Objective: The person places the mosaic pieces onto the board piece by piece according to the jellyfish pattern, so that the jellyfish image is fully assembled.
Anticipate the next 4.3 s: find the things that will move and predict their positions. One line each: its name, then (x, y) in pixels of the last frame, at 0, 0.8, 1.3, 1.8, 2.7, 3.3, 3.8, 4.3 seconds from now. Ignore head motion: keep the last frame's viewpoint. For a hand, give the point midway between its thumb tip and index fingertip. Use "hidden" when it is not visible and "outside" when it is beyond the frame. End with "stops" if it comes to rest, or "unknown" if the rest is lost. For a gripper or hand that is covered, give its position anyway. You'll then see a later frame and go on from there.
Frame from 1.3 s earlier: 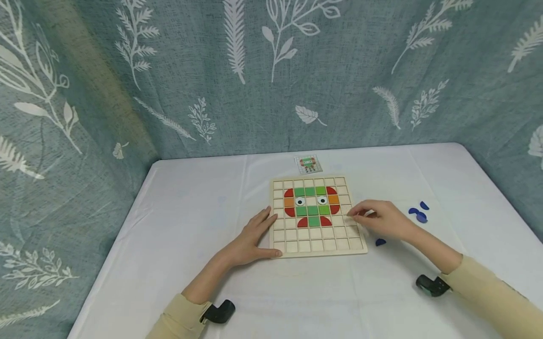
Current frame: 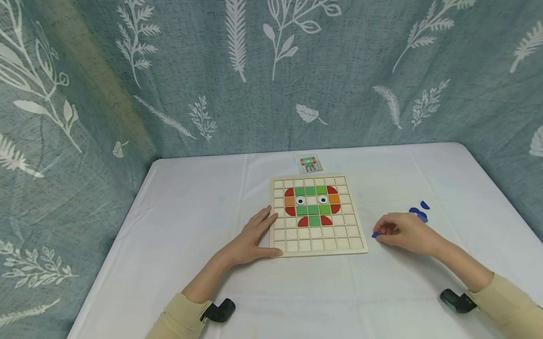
blue semicircle piece: (376, 234) (330, 229) stops
blue semicircle piece: (423, 219) (423, 219) (423, 219) (423, 219) (422, 217) (407, 221) (402, 218) (395, 219)
right hand: (362, 235) (317, 232) (314, 231) (316, 232) (400, 216) (385, 219) (384, 217) (377, 217)

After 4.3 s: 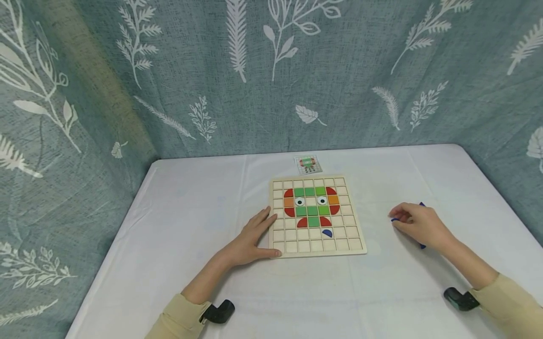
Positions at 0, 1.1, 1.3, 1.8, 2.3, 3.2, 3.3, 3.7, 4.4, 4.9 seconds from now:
blue semicircle piece: (395, 219) (329, 241) stops
blue semicircle piece: (423, 246) (423, 246) (423, 246) (423, 246) (411, 241) (393, 232) (390, 232) (387, 232) (388, 241) (388, 248)
right hand: (377, 217) (314, 241) (313, 241) (342, 235) (391, 231) (375, 232) (374, 232) (371, 233) stops

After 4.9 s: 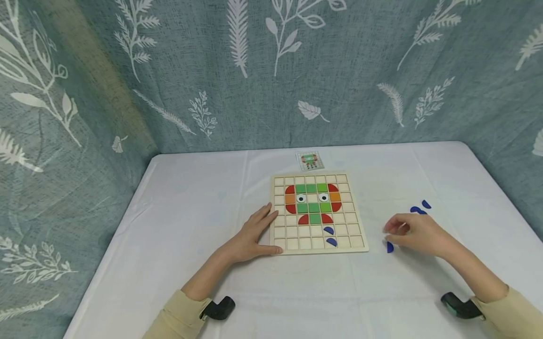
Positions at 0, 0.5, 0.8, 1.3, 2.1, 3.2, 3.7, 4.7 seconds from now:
blue semicircle piece: (389, 247) (389, 245) (382, 243) (325, 231) (316, 230) stops
blue semicircle piece: (415, 209) (415, 209) (415, 209) (415, 209) (415, 209) (415, 209) (413, 210) (398, 214)
right hand: (371, 234) (372, 245) (365, 242) (312, 232) (301, 231) (399, 211) (398, 209) (382, 212)

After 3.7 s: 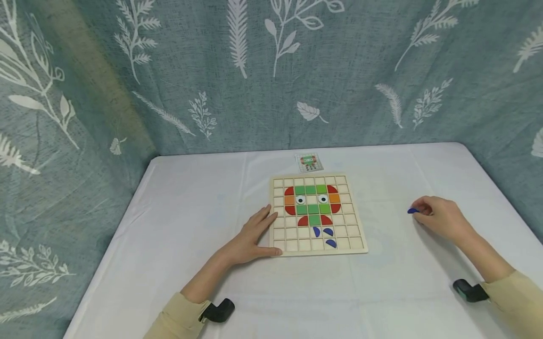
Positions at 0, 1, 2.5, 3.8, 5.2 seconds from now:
blue semicircle piece: (412, 211) (398, 214) (319, 243) stops
blue semicircle piece: (422, 214) (422, 214) (422, 214) (401, 224) (309, 233)
right hand: (398, 210) (381, 213) (307, 241) (383, 223) (297, 233)

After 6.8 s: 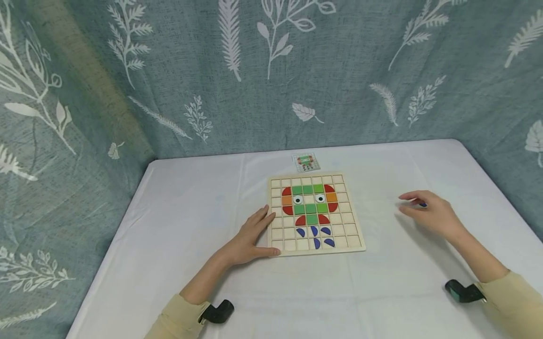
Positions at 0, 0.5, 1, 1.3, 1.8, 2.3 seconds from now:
blue semicircle piece: (423, 203) (411, 203) (405, 205) (399, 202) (396, 201) hidden
right hand: (384, 201) (396, 201) (390, 203) (382, 201) (377, 201) unknown

